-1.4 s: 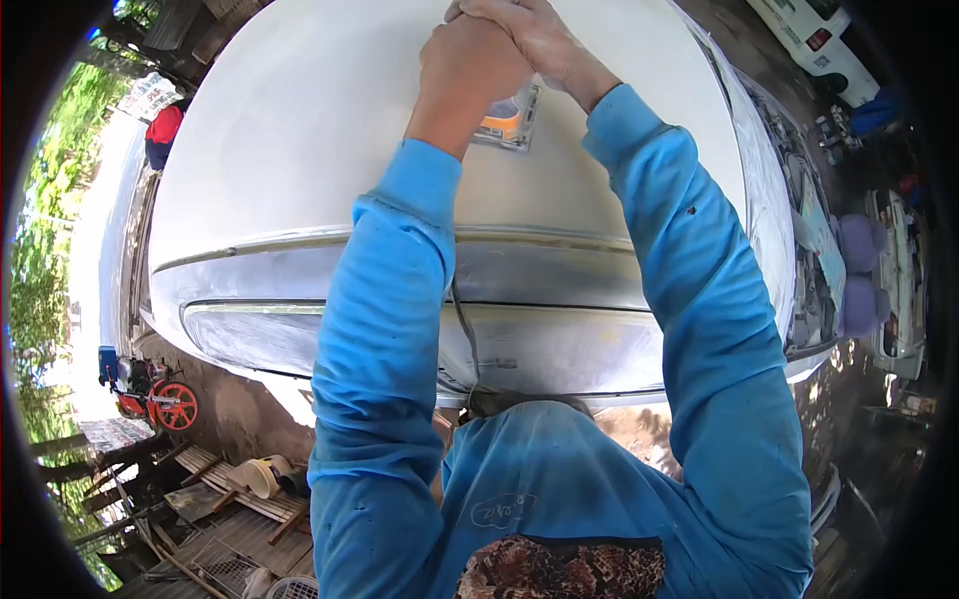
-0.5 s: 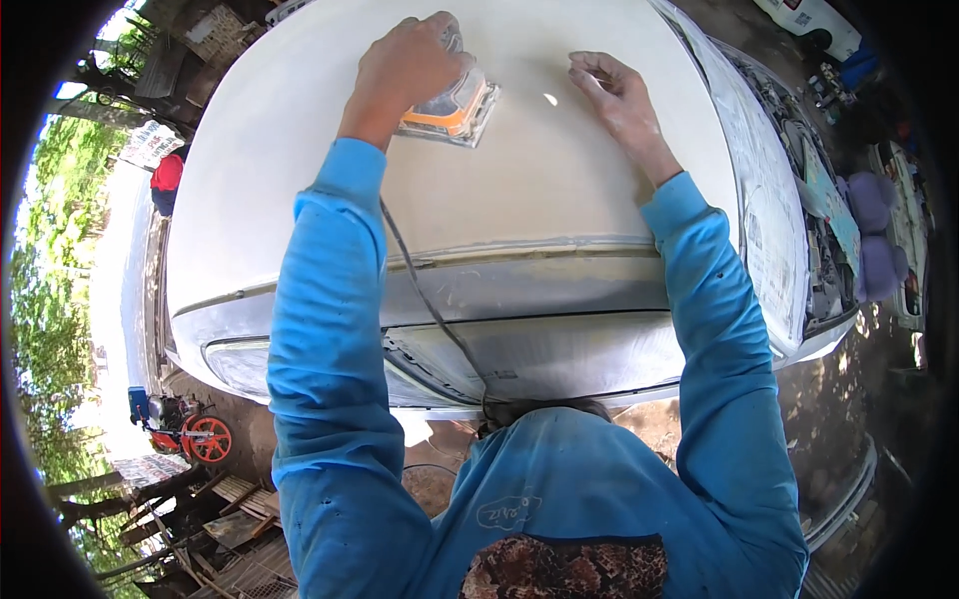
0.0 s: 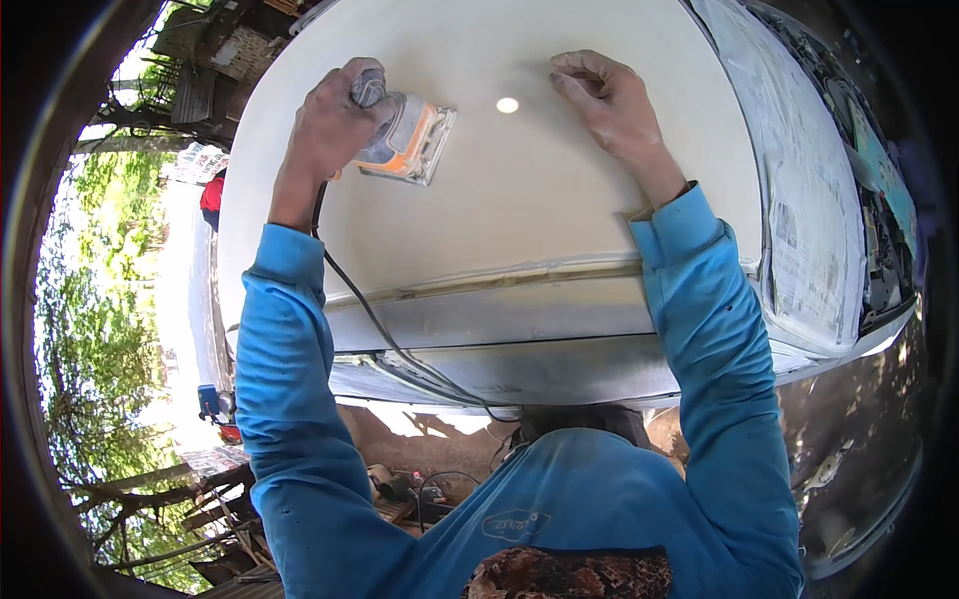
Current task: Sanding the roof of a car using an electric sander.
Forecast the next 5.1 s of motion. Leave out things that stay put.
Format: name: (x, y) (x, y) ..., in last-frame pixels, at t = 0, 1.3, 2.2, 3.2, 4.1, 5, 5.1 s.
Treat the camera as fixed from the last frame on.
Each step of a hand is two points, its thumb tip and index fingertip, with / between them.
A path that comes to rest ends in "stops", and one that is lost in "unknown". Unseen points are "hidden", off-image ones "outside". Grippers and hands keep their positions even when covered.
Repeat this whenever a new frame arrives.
orange and grey corded electric sander: (399, 135) (485, 96) (430, 175) (400, 212) (572, 141) (387, 191) (392, 161)
left hand: (397, 97)/(379, 70) (500, 41)/(479, 28) (449, 90)/(440, 77) (523, 150)/(518, 127) (610, 72)/(601, 60) (396, 139)/(378, 118) (403, 100)/(391, 71)
right hand: (557, 77)/(559, 64) (370, 42)/(401, 37) (311, 115)/(340, 101) (375, 167)/(397, 127) outside/(510, 14) (267, 149)/(316, 135) (280, 109)/(331, 100)

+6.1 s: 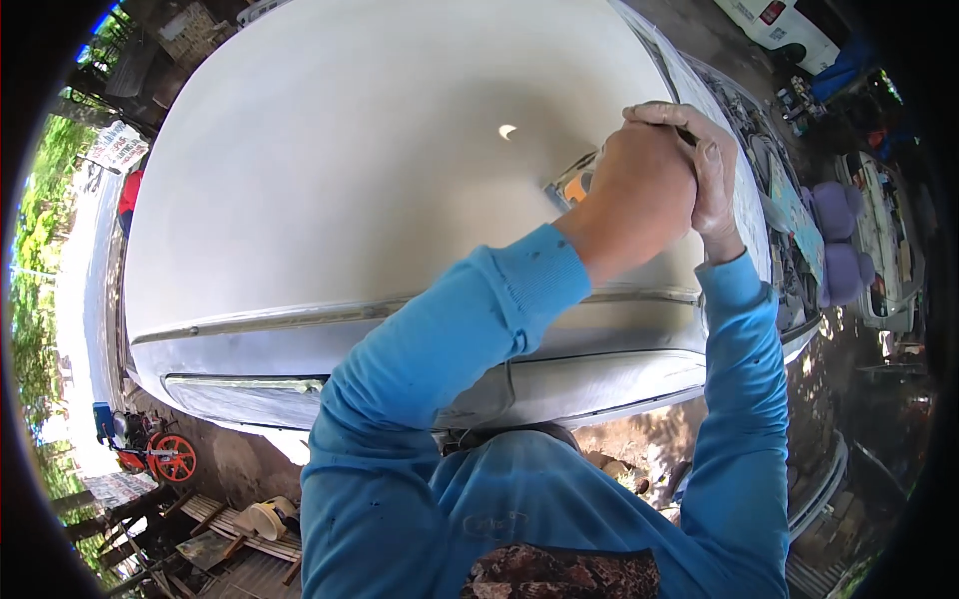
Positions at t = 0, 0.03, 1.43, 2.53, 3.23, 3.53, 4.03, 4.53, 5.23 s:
orange and grey corded electric sander: (578, 184) (568, 191) (617, 267) (600, 116) (554, 170) (484, 89) (563, 65) (613, 173) (475, 49)
left hand: (668, 192)/(665, 182) (665, 201)/(665, 191) (639, 209)/(652, 179) (618, 86)/(613, 52) (560, 131)/(551, 86) (498, 46)/(490, 21) (594, 40)/(585, 22) (642, 130)/(633, 115) (488, 16)/(471, 11)
right hand: (694, 133)/(640, 108) (690, 149)/(635, 118) (639, 140)/(615, 141) (629, 19)/(609, 36) (548, 50)/(552, 74) outside/(469, 12) outside (654, 50)/(622, 63) outside

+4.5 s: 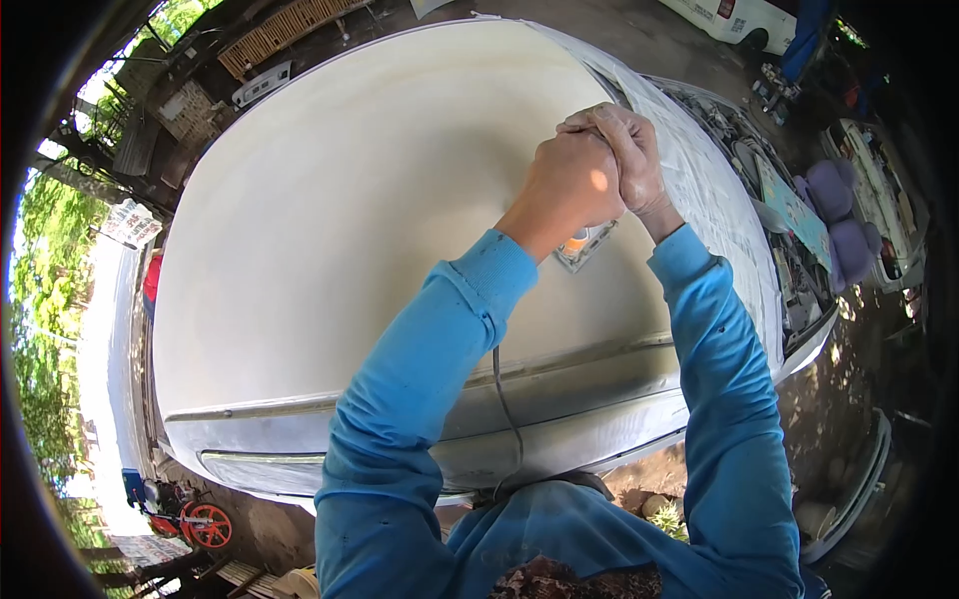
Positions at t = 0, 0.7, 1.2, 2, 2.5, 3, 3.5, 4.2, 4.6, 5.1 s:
orange and grey corded electric sander: (581, 240) (443, 138) (548, 132) (506, 235) (453, 117) (584, 147) (612, 282) (371, 361) (337, 293) (466, 304)
left hand: (604, 189)/(594, 176) (449, 101)/(434, 99) (560, 97)/(557, 83) (528, 179)/(513, 165) (465, 79)/(451, 77) (599, 107)/(590, 96) (640, 233)/(633, 219) (361, 308)/(346, 303) (334, 241)/(323, 232) (488, 240)/(466, 230)
right hand: (594, 111)/(570, 131) (405, 46)/(397, 71) (546, 37)/(528, 53) (488, 108)/(471, 132) (429, 28)/(420, 49) (592, 48)/(575, 62) (657, 152)/(623, 166) (284, 275)/(296, 281) (259, 209)/(270, 221) (431, 169)/(420, 194)

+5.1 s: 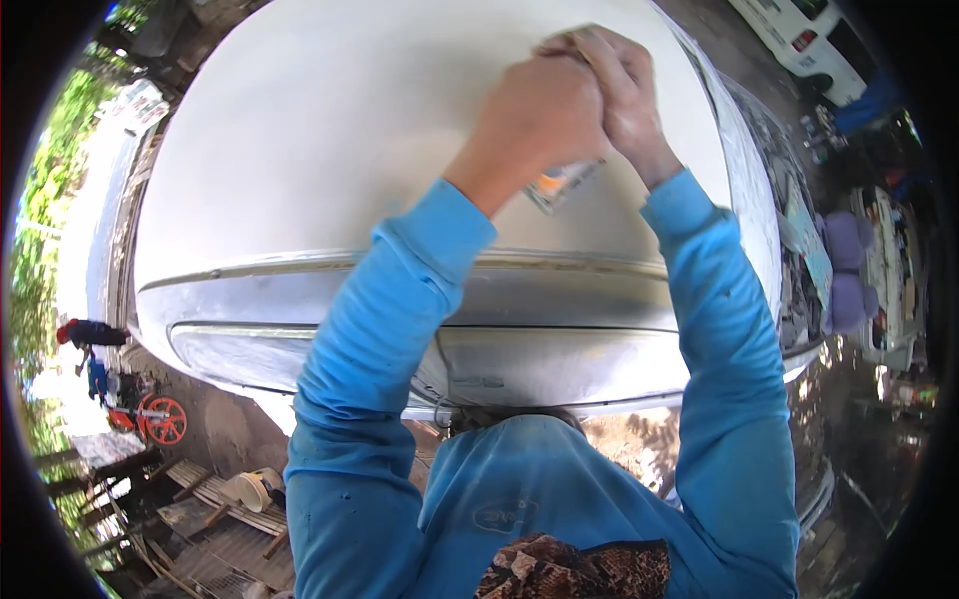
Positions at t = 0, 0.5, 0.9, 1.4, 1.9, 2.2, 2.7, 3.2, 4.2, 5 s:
orange and grey corded electric sander: (556, 180) (452, 199) (462, 93) (552, 97) (471, 207) (400, 105) (470, 10) (620, 81) (385, 48) (601, 44)
left hand: (591, 128)/(569, 113) (468, 132)/(456, 115) (469, 47)/(460, 39) (632, 97)/(626, 81) (506, 130)/(493, 115) (401, 60)/(389, 59) outside (636, 49)/(633, 36) (394, 14)/(386, 3) (607, 15)/(603, 4)
right hand: (582, 36)/(551, 57) (432, 45)/(412, 74) outside/(425, 1) (631, 17)/(603, 26) (471, 45)/(449, 71) (360, 3)/(353, 27) outside outside outside outside

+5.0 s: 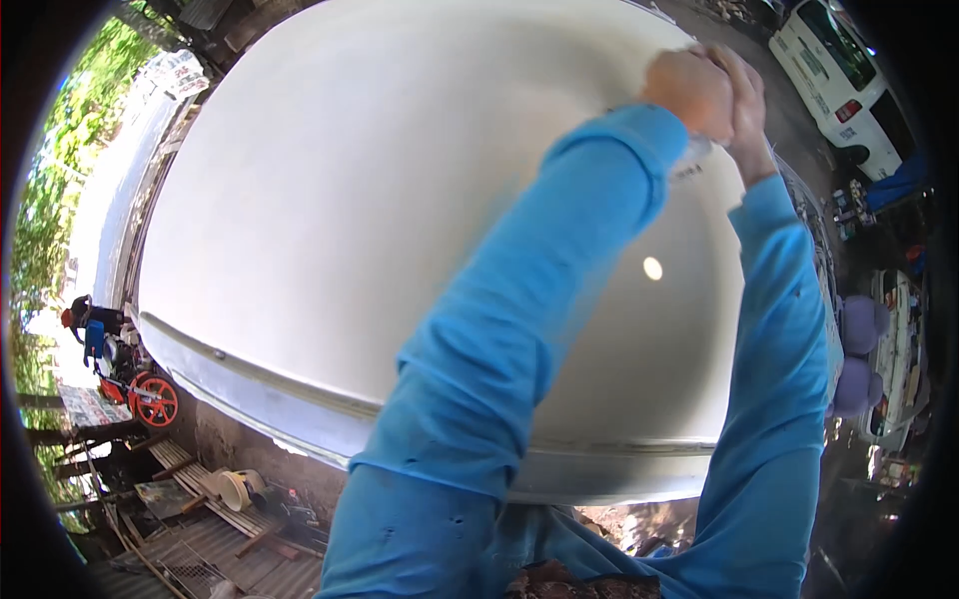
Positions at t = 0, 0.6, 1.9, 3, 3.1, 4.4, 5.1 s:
orange and grey corded electric sander: (689, 156) (762, 280) (246, 138) (617, 61) (634, 68) hidden (365, 137)
left hand: (706, 122)/(701, 103) (813, 261)/(818, 245) (247, 95)/(235, 85) (645, 41)/(631, 21) (671, 55)/(658, 34) (506, 4)/outside (366, 91)/(352, 77)
right hand: (714, 58)/(695, 51) (830, 277)/(839, 249) (192, 70)/(200, 84) outside outside outside (318, 27)/(312, 50)

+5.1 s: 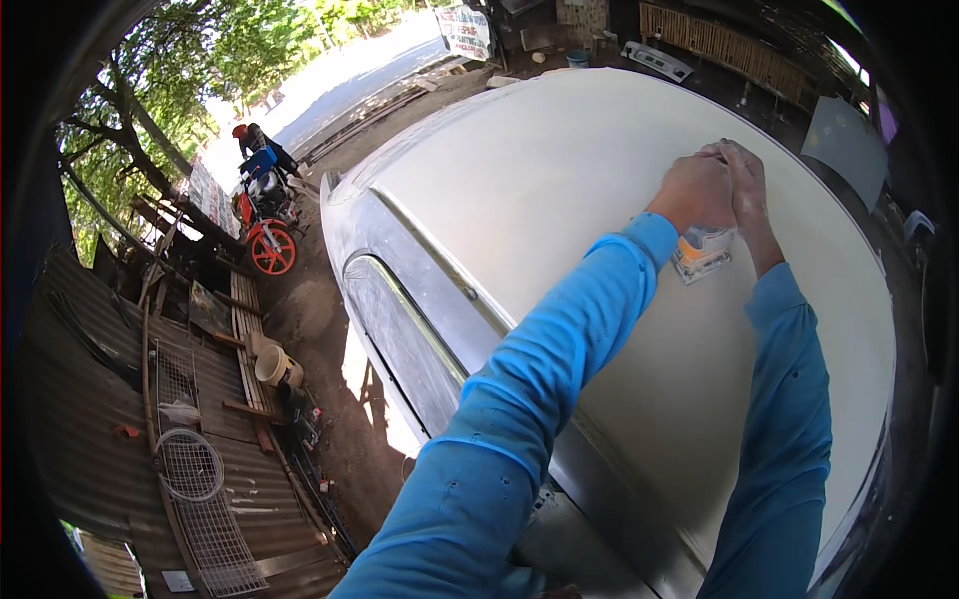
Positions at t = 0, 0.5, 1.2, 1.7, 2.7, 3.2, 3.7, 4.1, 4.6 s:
orange and grey corded electric sander: (701, 247) (780, 359) (791, 238) (696, 238) (803, 494) (871, 401) (744, 200) (637, 211) (773, 337)
left hand: (725, 219)/(717, 197) (810, 332)/(803, 317) (813, 223)/(808, 203) (723, 212)/(720, 190) (832, 481)/(839, 461) (881, 391)/(891, 372) (781, 193)/(775, 175) (655, 181)/(651, 161) (805, 326)/(809, 291)
right hand: (723, 144)/(706, 153) (841, 271)/(820, 272) (820, 162)/(809, 170) (718, 140)/(704, 146) (884, 439)/(869, 430) (913, 342)/(903, 333) (772, 125)/(760, 132) (639, 114)/(632, 123) (829, 256)/(810, 250)

